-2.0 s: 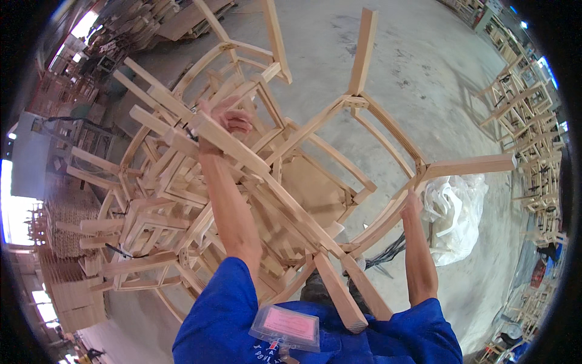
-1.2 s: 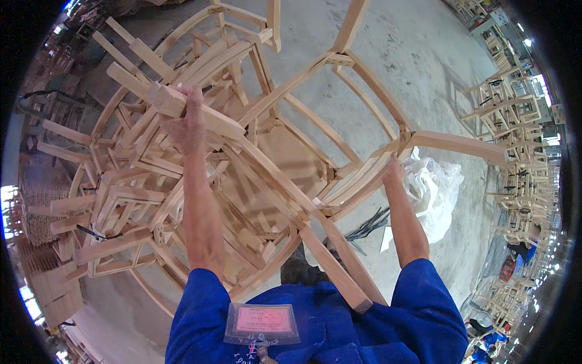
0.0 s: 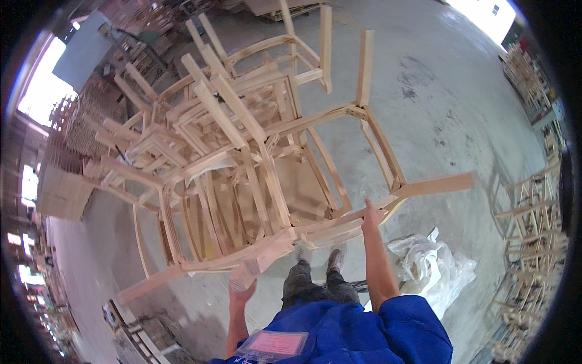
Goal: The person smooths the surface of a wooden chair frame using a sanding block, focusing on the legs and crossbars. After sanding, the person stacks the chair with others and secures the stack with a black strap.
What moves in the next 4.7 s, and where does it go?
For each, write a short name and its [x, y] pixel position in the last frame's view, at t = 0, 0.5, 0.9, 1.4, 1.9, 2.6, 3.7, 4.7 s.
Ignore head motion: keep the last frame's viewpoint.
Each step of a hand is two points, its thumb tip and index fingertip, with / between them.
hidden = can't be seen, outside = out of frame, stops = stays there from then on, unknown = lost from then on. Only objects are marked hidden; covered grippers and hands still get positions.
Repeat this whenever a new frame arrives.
wooden chair frame: [332, 171] [327, 168] [327, 166] [324, 172] [328, 183] [334, 189] [324, 197] [327, 206]
bundle of black straps: [359, 286] [359, 286] [359, 286] [359, 286] [359, 286] [359, 286] [328, 288] [327, 316]
small white foam piece: [342, 254] [342, 254] [342, 254] [342, 254] [342, 254] [342, 254] [325, 286] [332, 332]
left hand: [255, 272]/[251, 268] [307, 243]/[287, 242] [294, 240]/[281, 247] [295, 232]/[287, 234] [311, 315]/[312, 314] [341, 264]/[340, 264] [327, 285]/[328, 286] [328, 325]/[330, 320]
right hand: [366, 196]/[371, 200] [368, 200]/[369, 203] [365, 214]/[367, 221] [314, 237]/[304, 220] [322, 217]/[306, 206] [329, 185]/[313, 172] [333, 192]/[317, 176] [321, 214]/[300, 201]

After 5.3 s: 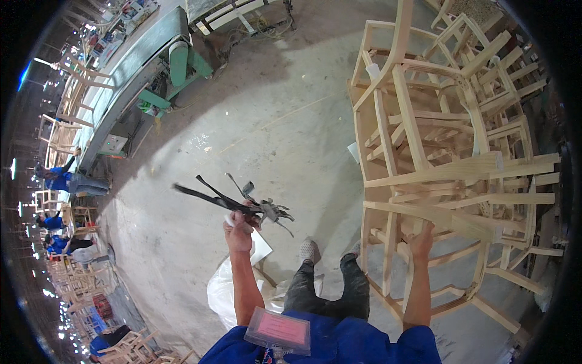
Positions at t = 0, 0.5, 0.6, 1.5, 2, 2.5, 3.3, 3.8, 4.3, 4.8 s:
wooden chair frame: [427, 255] [431, 255] [444, 246] [441, 254] [440, 250] [456, 254] [497, 271] [487, 271] [490, 266] [463, 256]
bundle of black straps: [255, 207] [299, 194] stops
single black strap: [211, 197] [193, 228] [217, 226] [472, 231] [449, 201] [467, 220] [543, 176] [542, 168] [543, 174] [543, 179]
small white foam piece: [229, 219] [171, 238] [143, 246] [480, 248] [466, 215] [476, 233] hidden hidden hidden [509, 259]
left hand: [238, 209]/[249, 204] [128, 248]/[149, 238] [149, 221]/[168, 205] [476, 251]/[472, 243] [462, 225]/[454, 224] [466, 237]/[471, 232] [544, 184]/[542, 175] [544, 177]/[543, 171] [544, 182]/[545, 176] [544, 184]/[544, 179]
right hand: [412, 234]/[430, 222] [406, 231]/[426, 216] [404, 222]/[417, 212] [408, 213]/[410, 212] [409, 223]/[413, 218] [473, 231]/[468, 230] [469, 242]/[467, 242] [470, 245]/[467, 243] [475, 240]/[473, 239] [450, 301]/[434, 310]

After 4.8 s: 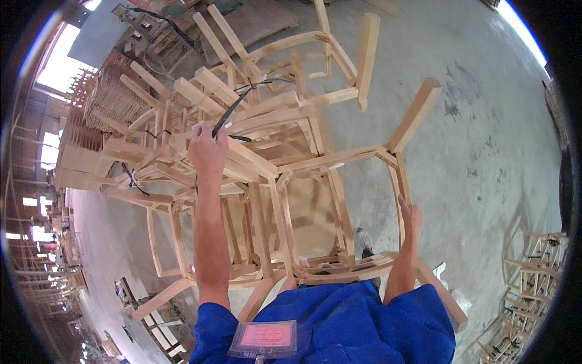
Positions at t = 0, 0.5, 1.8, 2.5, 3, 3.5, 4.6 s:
single black strap: [216, 132] [219, 122] [219, 128] [301, 206] [279, 225] [280, 229] [269, 227]
small white foam piece: [336, 166] [336, 166] [332, 163] [321, 166] hidden hidden hidden
left hand: [221, 125]/[215, 125] [223, 120]/[215, 122] [223, 125]/[216, 121] [272, 221]/[271, 218] [262, 223]/[271, 225] [252, 223]/[256, 222] [268, 242]/[267, 247]
right hand: [401, 194]/[411, 205] [412, 191]/[407, 205] [333, 162]/[339, 161] [339, 171]/[335, 171] [298, 226]/[297, 225] [294, 228]/[289, 226] [268, 222]/[271, 222]

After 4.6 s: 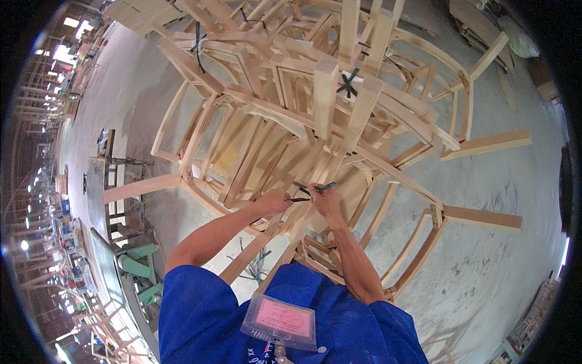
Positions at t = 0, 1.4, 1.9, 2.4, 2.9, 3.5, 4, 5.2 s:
single black strap: [304, 191] [306, 191] [306, 191] [306, 191] [302, 188] [305, 194] [300, 178] [303, 187]
left hand: [295, 205]/[288, 206] [295, 186]/[287, 186] [295, 169]/[289, 178] [293, 165]/[286, 171] [299, 165]/[292, 173] [311, 186]/[303, 189] [297, 167]/[292, 159] [303, 185]/[305, 180]
right hand: [307, 186]/[308, 188] [324, 189]/[322, 194] [328, 175]/[325, 187] [333, 177]/[328, 188] [314, 192]/[316, 191] [304, 186]/[301, 192] [307, 184]/[303, 191] [306, 189]/[305, 192]

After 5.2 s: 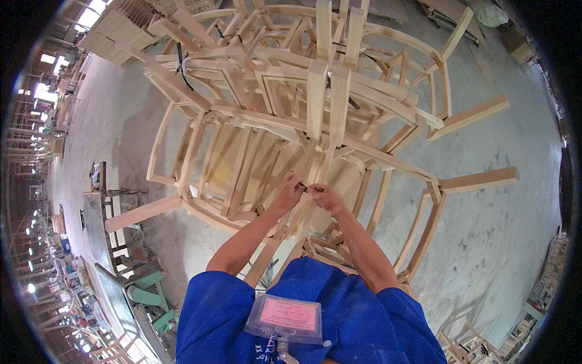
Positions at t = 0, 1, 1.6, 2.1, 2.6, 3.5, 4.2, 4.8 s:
left hand: [303, 186]/[304, 181] [309, 194]/[308, 201] [303, 190]/[304, 194] [300, 192]/[302, 195] [293, 193]/[290, 195] [307, 186]/[300, 187] [306, 187]/[301, 185] [305, 186]/[305, 183]
right hand: [307, 189]/[306, 192] [306, 199]/[305, 207] [308, 201]/[306, 205] [310, 199]/[306, 194] [304, 186]/[308, 188] [304, 186]/[308, 189] [304, 185]/[302, 187] [307, 185]/[306, 185]

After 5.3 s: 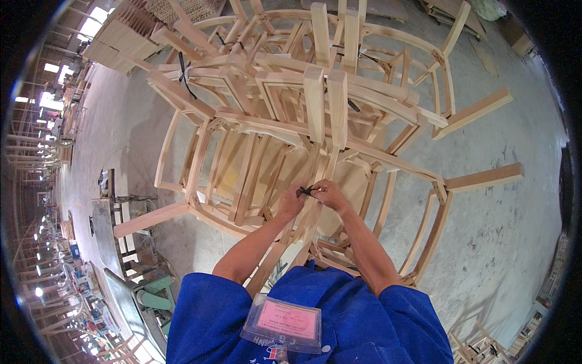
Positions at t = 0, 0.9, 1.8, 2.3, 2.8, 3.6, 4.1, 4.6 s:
left hand: [304, 192]/[303, 184] [310, 193]/[311, 188] [309, 200]/[301, 206] [301, 200]/[300, 204] [303, 198]/[303, 203] [299, 193]/[298, 196] [312, 206]/[308, 200] [313, 196]/[316, 196]

